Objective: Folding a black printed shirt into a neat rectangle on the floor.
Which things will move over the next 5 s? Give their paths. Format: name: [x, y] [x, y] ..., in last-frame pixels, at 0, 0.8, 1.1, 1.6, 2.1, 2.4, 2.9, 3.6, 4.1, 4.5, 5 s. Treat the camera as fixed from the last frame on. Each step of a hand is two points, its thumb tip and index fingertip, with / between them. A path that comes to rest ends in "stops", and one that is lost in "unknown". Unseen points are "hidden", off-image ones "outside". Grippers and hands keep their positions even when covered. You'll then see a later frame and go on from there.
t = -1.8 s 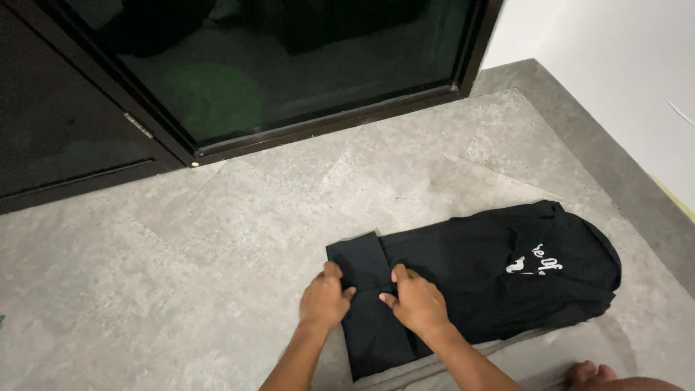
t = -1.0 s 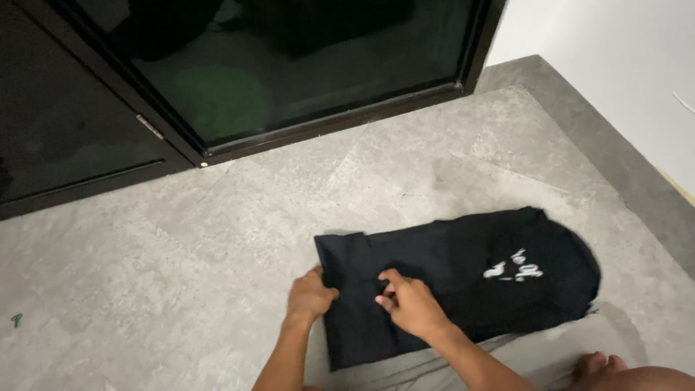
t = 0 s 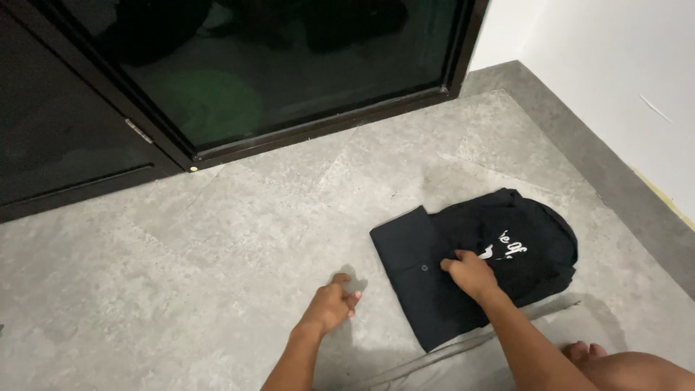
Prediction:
black printed button-up shirt: [472, 264] [402, 300] [411, 301] [415, 303] [385, 297] [383, 303] [394, 302] [393, 297] [376, 288] [369, 303] [378, 301]
left hand: [357, 293]/[349, 281] [338, 288]/[332, 284] [338, 288]/[354, 285] [361, 286]/[355, 280] [337, 285]/[321, 280] [340, 309]/[315, 285] [383, 305]/[364, 258] [389, 309]/[353, 254] [344, 279]/[310, 263] [312, 296]/[303, 301] [337, 263]/[329, 250]
right hand: [445, 266]/[456, 255] [392, 292]/[380, 301] [406, 292]/[391, 300] [392, 298]/[382, 309] [418, 279]/[420, 277] [420, 283]/[420, 274] [433, 329]/[437, 284] [401, 346]/[409, 337] [399, 343]/[405, 338] [435, 292]/[451, 279] [441, 287]/[437, 289]

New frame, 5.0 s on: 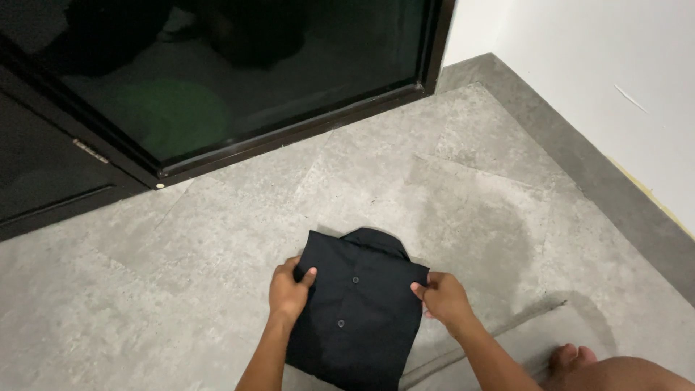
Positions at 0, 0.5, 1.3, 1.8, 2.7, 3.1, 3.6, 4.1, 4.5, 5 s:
black printed button-up shirt: [354, 308] [351, 307] [348, 310] [351, 305] [370, 292] [376, 291] [376, 290] [369, 289] [378, 287] [377, 287]
left hand: [310, 273]/[301, 259] [299, 267]/[299, 259] [296, 274]/[284, 256] [345, 281]/[330, 249] [323, 292]/[308, 281] [328, 305]/[305, 275] [333, 307]/[306, 279] [316, 296]/[318, 265] [364, 309]/[360, 293] [417, 369]/[398, 329]
right hand: [416, 288]/[413, 290] [405, 291]/[420, 277] [412, 278]/[424, 270] [363, 309]/[378, 271] [418, 262]/[424, 247] [418, 260]/[430, 248] [398, 276]/[404, 264] [369, 281]/[355, 285] [369, 276]/[360, 290] [370, 275]/[377, 284]

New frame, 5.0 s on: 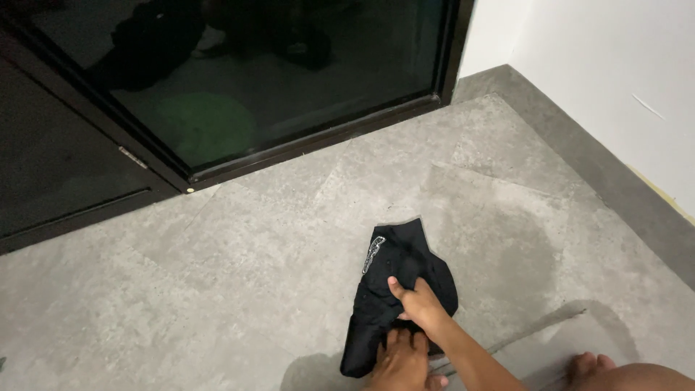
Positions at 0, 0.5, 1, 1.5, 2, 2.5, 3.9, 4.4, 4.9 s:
black printed button-up shirt: [399, 293] [391, 283] [378, 265] [376, 273] [392, 283] [395, 300] [395, 309] [397, 310] [400, 303]
left hand: [438, 376]/[419, 335] [419, 368]/[388, 314] [362, 309]/[343, 280] [302, 298]/[304, 282] [316, 268]/[330, 272] [334, 289]/[319, 291] [332, 286]/[334, 273] [329, 284]/[314, 264] [341, 294]/[328, 295]
right hand: [392, 281]/[398, 291] [399, 283]/[398, 277] [412, 278]/[422, 255] [433, 306]/[426, 283] [442, 263]/[459, 255] [447, 269]/[453, 268] [439, 268]/[437, 259] [452, 270]/[450, 247] [444, 274]/[463, 263]

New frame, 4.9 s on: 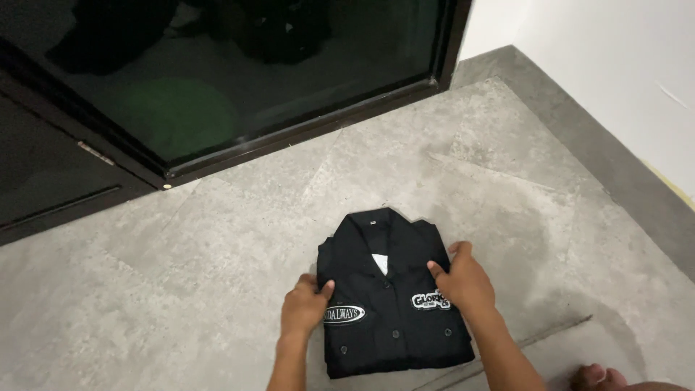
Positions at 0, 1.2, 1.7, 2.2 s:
black printed button-up shirt: [389, 295] [395, 285] [394, 285] outside
left hand: [328, 287]/[316, 289] [351, 298]/[353, 293] [343, 293]/[336, 269] unknown
right hand: [434, 265]/[454, 253] [438, 269]/[435, 282] [450, 271]/[449, 259] outside

